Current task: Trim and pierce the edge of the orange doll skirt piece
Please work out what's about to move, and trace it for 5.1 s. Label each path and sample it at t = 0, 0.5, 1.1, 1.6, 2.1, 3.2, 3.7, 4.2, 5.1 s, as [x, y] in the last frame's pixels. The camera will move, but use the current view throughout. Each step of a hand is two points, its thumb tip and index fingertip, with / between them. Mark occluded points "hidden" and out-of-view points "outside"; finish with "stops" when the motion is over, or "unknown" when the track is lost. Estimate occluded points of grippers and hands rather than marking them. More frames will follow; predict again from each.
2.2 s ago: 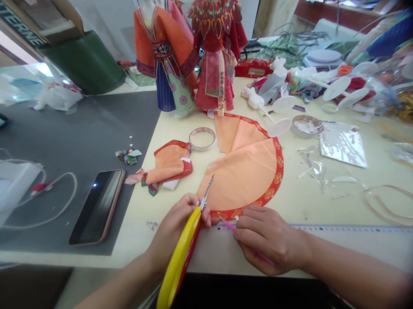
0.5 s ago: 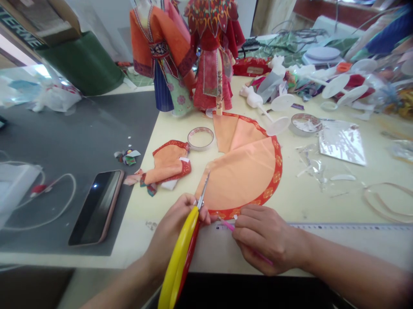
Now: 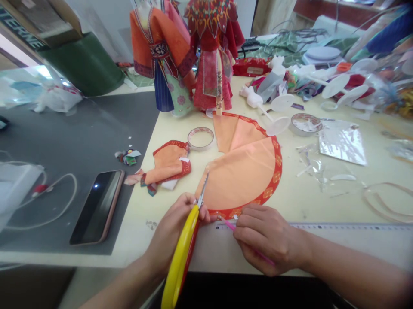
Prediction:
scissors with yellow and red handles: [193, 220] [192, 220] [194, 220] [195, 220] [194, 213] [190, 186] [190, 186] [188, 184] [188, 184]
pink craft knife: [247, 240] [245, 242] [247, 239] [249, 239] [250, 239] [248, 238] [248, 238] [256, 226] [254, 229]
left hand: [199, 204]/[197, 208] [198, 206]/[197, 210] [200, 207]/[198, 210] [201, 206]/[197, 209] [194, 202]/[195, 203] [189, 175]/[190, 175] [188, 176]/[190, 175] [194, 197]/[195, 192] [215, 219]/[218, 210]
right hand: [245, 241]/[238, 243] [243, 243]/[236, 244] [241, 236]/[235, 240] [245, 235]/[239, 241] [246, 236]/[238, 240] [246, 238]/[240, 242] [245, 236]/[238, 241] [249, 226]/[247, 231] [248, 228]/[246, 234]

